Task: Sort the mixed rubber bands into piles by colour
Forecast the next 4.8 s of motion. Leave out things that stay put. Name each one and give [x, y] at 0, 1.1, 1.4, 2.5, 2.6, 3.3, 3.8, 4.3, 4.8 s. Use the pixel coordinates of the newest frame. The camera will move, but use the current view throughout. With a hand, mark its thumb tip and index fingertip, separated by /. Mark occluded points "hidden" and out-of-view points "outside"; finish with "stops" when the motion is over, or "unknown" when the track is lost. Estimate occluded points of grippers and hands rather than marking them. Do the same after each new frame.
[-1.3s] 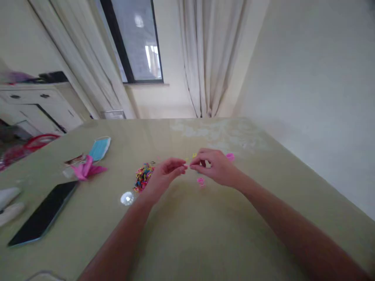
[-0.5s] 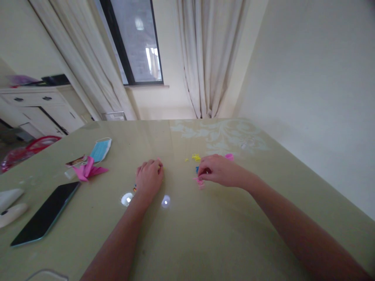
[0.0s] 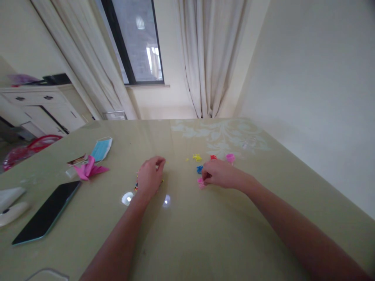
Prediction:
yellow rubber band: hidden [195, 162] [196, 163] [199, 155] [199, 155] [199, 155] hidden hidden hidden
left hand: [164, 161]/[165, 161] [179, 165]/[179, 162] [178, 165]/[176, 161] [178, 162]/[179, 161] stops
right hand: [206, 183]/[205, 183] [200, 159]/[199, 161] [202, 158]/[199, 162] [203, 151]/[201, 152] [204, 153]/[202, 153] [198, 151]/[198, 152] [202, 150]/[202, 152] [193, 156]/[193, 156] [192, 156]/[191, 156]

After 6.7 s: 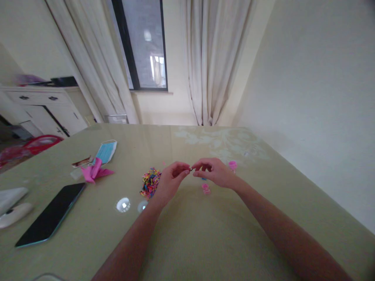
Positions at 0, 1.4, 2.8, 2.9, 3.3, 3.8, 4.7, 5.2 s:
black rubber band: [192, 169] [219, 174] hidden hidden hidden hidden hidden hidden
yellow rubber band: hidden hidden [201, 168] [206, 160] [205, 152] [202, 163] hidden hidden
left hand: [191, 171]/[190, 168] [166, 167]/[165, 169] [187, 171]/[187, 169] [174, 169]/[173, 167] [164, 173]/[163, 175] [165, 171]/[166, 173] [191, 170]/[191, 171] [193, 175]/[192, 173]
right hand: [194, 172]/[193, 170] [220, 172]/[225, 175] [204, 166]/[202, 166] [209, 161]/[207, 160] [209, 153]/[207, 154] [204, 162]/[203, 164] [189, 171]/[190, 172] [193, 172]/[187, 172]

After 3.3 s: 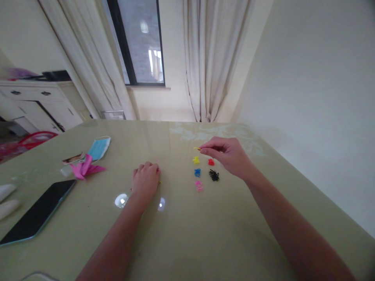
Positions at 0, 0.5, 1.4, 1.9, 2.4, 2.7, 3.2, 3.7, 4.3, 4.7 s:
yellow rubber band: [197, 148] [197, 159] hidden hidden hidden hidden hidden hidden hidden hidden
pink rubber band: hidden hidden [181, 166] [184, 167] [186, 166] [191, 161] [197, 178] [198, 186] hidden hidden
pink rubber band: hidden hidden hidden hidden hidden [182, 166] [181, 168] [181, 169] [188, 174] [201, 162]
left hand: [158, 170]/[158, 172] [159, 168]/[160, 170] [184, 166]/[184, 168] [186, 171]/[185, 170] [184, 171]/[185, 168] [183, 167]/[182, 166] [182, 167]/[180, 167] [183, 168]/[181, 169] [187, 172]/[186, 172] [160, 169]/[158, 164]
right hand: [201, 149]/[199, 150] [199, 158]/[198, 161] [182, 167]/[183, 168] [186, 169]/[180, 169] [187, 167]/[187, 166] [193, 162]/[192, 160] [200, 175]/[199, 176] [201, 183]/[198, 187] [190, 173]/[190, 175] [205, 164]/[202, 163]

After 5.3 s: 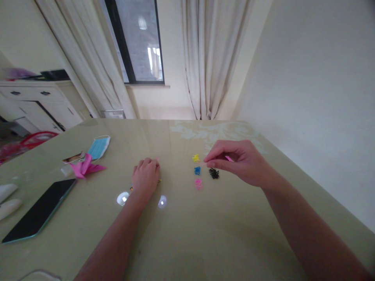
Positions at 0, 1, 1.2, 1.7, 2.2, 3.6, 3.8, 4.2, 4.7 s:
pink rubber band: [203, 162] [198, 181] hidden hidden hidden hidden hidden hidden hidden
black rubber band: hidden hidden [177, 163] [185, 167] [200, 160] hidden hidden hidden hidden
red rubber band: hidden hidden hidden hidden hidden [183, 166] [187, 168] [201, 157] [206, 153]
left hand: [157, 165]/[158, 168] [164, 159]/[163, 159] [176, 162]/[175, 161] [183, 169]/[182, 168] [162, 169]/[163, 167] [185, 168]/[181, 165] [188, 171]/[184, 168] [166, 160]/[167, 161] [155, 167]/[156, 170]
right hand: [209, 163]/[206, 162] [200, 176]/[199, 179] [188, 175]/[187, 169] [188, 170]/[188, 171] [204, 161]/[204, 162] [202, 167]/[201, 165] [191, 172]/[188, 169] [203, 156]/[201, 157] [211, 150]/[208, 151]

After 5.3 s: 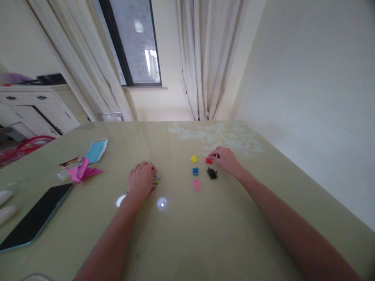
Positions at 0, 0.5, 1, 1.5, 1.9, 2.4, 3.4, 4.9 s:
blue rubber band: hidden hidden hidden [181, 170] [185, 164] [194, 159] [196, 169] hidden
left hand: [154, 169]/[153, 172] [155, 164]/[158, 162] [164, 161]/[163, 160] [179, 168]/[178, 166] [175, 165]/[176, 167] [157, 170]/[157, 171] [158, 163]/[161, 164] [158, 171]/[159, 172]
right hand: [210, 156]/[209, 159] [207, 155]/[206, 157] [189, 168]/[187, 167] [182, 174]/[184, 173] [190, 164]/[189, 165] [200, 158]/[199, 162] [200, 169]/[199, 172] [202, 153]/[202, 156]

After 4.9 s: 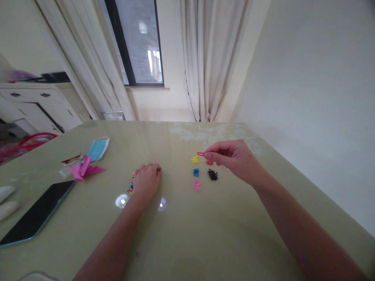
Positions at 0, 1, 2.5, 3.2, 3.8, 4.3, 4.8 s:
red rubber band: [200, 154] [210, 159] hidden hidden hidden hidden hidden
blue rubber band: hidden hidden [194, 156] [199, 154] [195, 171] hidden hidden
blue rubber band: hidden hidden hidden hidden hidden [177, 166] [190, 164]
left hand: [159, 171]/[160, 172] [159, 165]/[161, 166] [166, 167]/[167, 165] [159, 169]/[160, 171] [162, 168]/[162, 170] [177, 166]/[174, 166] [174, 168]/[174, 170]
right hand: [204, 154]/[203, 157] [212, 158]/[210, 160] [198, 158]/[199, 159] [203, 155]/[203, 156] [197, 172]/[197, 173] [194, 170]/[193, 167] [193, 165]/[192, 166]

